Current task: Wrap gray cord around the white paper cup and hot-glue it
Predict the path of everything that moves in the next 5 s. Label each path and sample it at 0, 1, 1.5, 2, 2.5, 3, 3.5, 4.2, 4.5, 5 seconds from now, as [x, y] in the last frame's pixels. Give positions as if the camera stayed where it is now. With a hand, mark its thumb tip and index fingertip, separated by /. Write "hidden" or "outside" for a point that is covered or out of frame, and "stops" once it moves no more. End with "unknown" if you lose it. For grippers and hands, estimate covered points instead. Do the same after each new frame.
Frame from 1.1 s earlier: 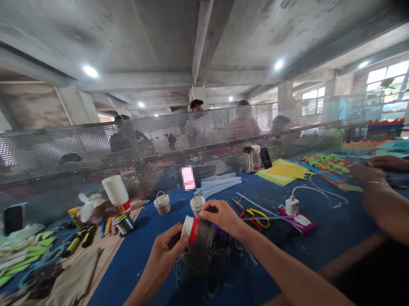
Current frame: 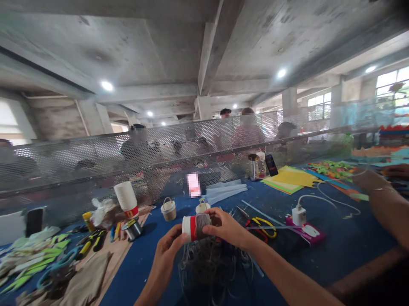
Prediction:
white paper cup with red band and cord wrapping: [197, 226] [191, 226] [189, 226] [183, 223] [184, 224] [182, 224] [181, 223] [181, 224] [183, 224] [185, 227]
blue hot glue gun: [225, 244] [225, 244] [225, 244] [225, 244] [225, 244] [225, 244] [222, 239] [229, 216] [231, 217] [219, 211]
gray cord: [204, 258] [205, 261] [205, 261] [204, 268] [208, 265] stops
left hand: [188, 233]/[193, 226] [184, 230]/[188, 227] [184, 229]/[188, 228] [178, 226]/[182, 224] [179, 228]/[181, 222] [177, 228]/[180, 223] [177, 227]/[179, 223] [175, 227]/[178, 221] [178, 227]/[180, 224] [180, 228]/[183, 227]
right hand: [204, 230]/[204, 215] [206, 223]/[208, 224] [206, 227]/[206, 228] [205, 251]/[203, 254] [254, 229]/[257, 239] [220, 239]/[235, 251] [226, 234]/[236, 245] [231, 223]/[230, 222] [228, 227]/[227, 225] [218, 221]/[217, 222]

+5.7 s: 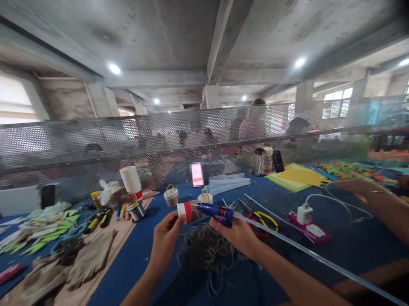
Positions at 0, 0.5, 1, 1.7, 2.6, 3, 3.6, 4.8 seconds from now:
right hand: [213, 221]/[215, 223] [211, 226]/[217, 226] [211, 227]/[217, 225] [211, 227]/[217, 225] [213, 226]/[218, 224] [213, 225]/[219, 224] [214, 224]/[220, 223] [216, 220]/[223, 221]

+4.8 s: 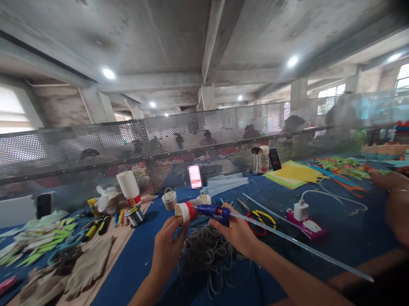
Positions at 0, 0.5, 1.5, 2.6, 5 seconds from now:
blue hot glue gun: [215, 213] [217, 211] [215, 216] [213, 218] [235, 218]
left hand: [188, 223]/[189, 222] [188, 224]/[189, 224] [186, 221]/[188, 220] [184, 219]/[185, 216] [184, 219]/[186, 214]
right hand: [213, 221]/[221, 221] [214, 219]/[217, 215] [212, 223]/[215, 220] [211, 225]/[217, 225] [232, 204]/[234, 217]

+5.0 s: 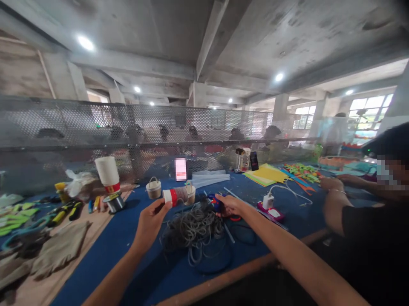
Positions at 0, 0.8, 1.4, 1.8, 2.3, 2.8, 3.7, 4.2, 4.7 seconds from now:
gray cord: [194, 228] [187, 231] stops
left hand: [171, 203]/[172, 199] [171, 203]/[174, 200] [172, 203]/[175, 200] [171, 203]/[174, 199] [172, 203]/[175, 199] [172, 202]/[175, 199] [174, 204]/[177, 202] [175, 205]/[177, 207] [176, 205]/[178, 206]
right hand: [214, 194]/[215, 205] [190, 201]/[190, 200] [192, 202]/[191, 201] [192, 202]/[191, 201] [192, 203]/[190, 202] [188, 205]/[190, 202] [190, 199]/[189, 198] [187, 195]/[186, 194] [190, 193]/[189, 189]

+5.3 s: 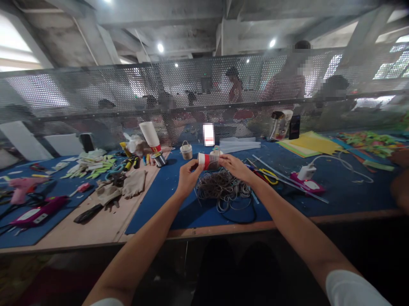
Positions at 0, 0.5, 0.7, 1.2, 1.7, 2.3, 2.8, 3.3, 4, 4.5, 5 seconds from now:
white paper cup with red band and cord wrapping: [208, 162] [209, 163] [210, 165] [214, 170] stops
left hand: [204, 165]/[206, 165] [204, 165]/[207, 166] [206, 167]/[208, 169] [210, 170]/[211, 173] stops
right hand: [219, 160]/[217, 158] [223, 159]/[222, 162] [225, 155]/[222, 158] [225, 153]/[222, 155] [224, 155]/[222, 157] [225, 154]/[224, 157] [224, 155]/[223, 159] [223, 157]/[222, 159] stops

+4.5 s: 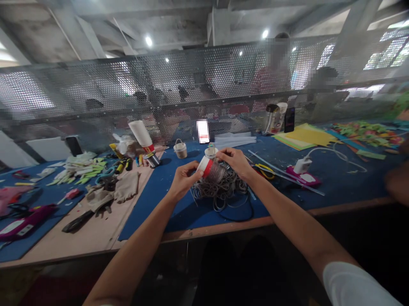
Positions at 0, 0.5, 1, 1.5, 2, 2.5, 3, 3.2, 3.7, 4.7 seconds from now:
white paper cup with red band and cord wrapping: [210, 169] [210, 169] [210, 169] [209, 168] [204, 159] [203, 161] [205, 163] [207, 165] [209, 169] [211, 171]
left hand: [204, 172]/[204, 173] [205, 172]/[204, 173] [204, 172]/[204, 172] [203, 171]/[203, 172] [197, 164]/[199, 164] [195, 162]/[199, 160] [199, 164]/[201, 164] [200, 165]/[202, 166] [204, 169]/[204, 171] [204, 169]/[205, 173]
right hand: [217, 154]/[217, 156] [216, 157]/[216, 160] [216, 158]/[215, 161] [216, 160]/[216, 163] [221, 149]/[216, 154] [214, 161]/[213, 152] [218, 154]/[213, 152] [218, 156]/[215, 157] [219, 154]/[218, 157] [222, 150]/[220, 154]

